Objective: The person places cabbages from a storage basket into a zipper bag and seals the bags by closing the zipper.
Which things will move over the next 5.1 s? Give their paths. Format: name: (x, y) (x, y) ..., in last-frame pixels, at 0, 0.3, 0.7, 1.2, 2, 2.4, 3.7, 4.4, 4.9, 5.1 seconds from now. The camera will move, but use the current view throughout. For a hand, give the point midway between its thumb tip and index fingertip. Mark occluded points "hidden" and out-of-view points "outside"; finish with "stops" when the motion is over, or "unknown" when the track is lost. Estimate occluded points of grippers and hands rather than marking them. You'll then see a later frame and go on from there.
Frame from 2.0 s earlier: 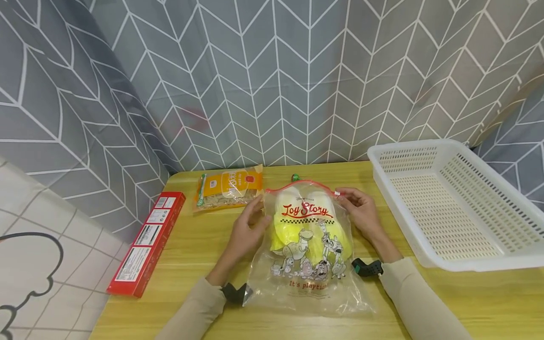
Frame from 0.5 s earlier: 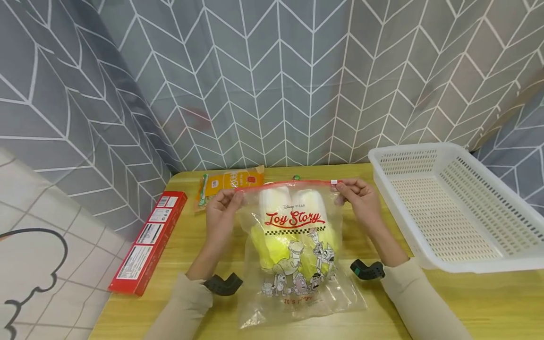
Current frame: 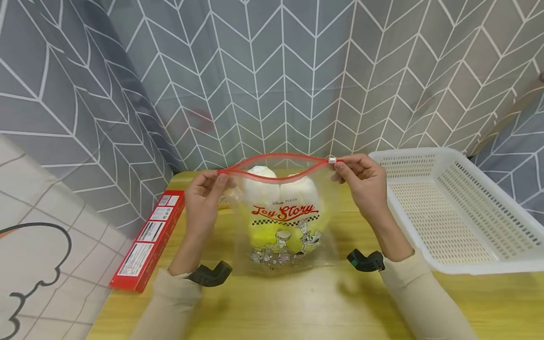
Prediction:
clear Toy Story zipper bag with cabbages: (284, 217) (285, 210) (282, 210) (284, 211) (282, 213) (286, 214) (295, 215) stops
left hand: (221, 177) (218, 174) (217, 173) (220, 175) (219, 176) (222, 176) (300, 168) (337, 167) stops

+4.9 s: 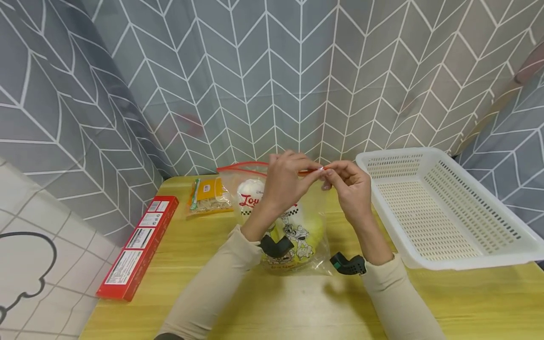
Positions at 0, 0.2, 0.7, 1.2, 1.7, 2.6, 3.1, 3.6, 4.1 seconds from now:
left hand: (321, 170) (320, 171) (311, 171) (305, 172) (297, 174) (285, 179) (289, 187) (289, 185) (281, 183)

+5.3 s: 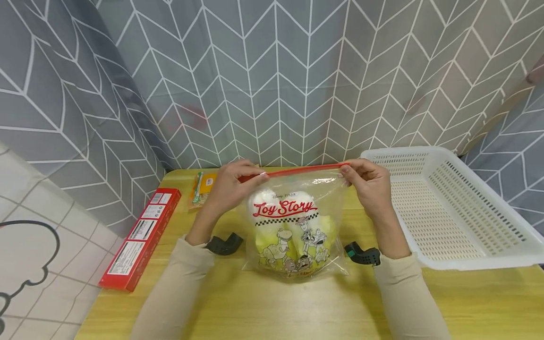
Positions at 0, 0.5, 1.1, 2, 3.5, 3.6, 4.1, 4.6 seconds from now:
clear Toy Story zipper bag with cabbages: (292, 222) (292, 221) (292, 220) (291, 220) (283, 263) stops
left hand: (265, 177) (253, 176) (238, 177) (242, 178) (242, 212) (242, 212) (242, 206) (242, 206)
right hand: (340, 167) (343, 166) (344, 165) (334, 172) (325, 209) stops

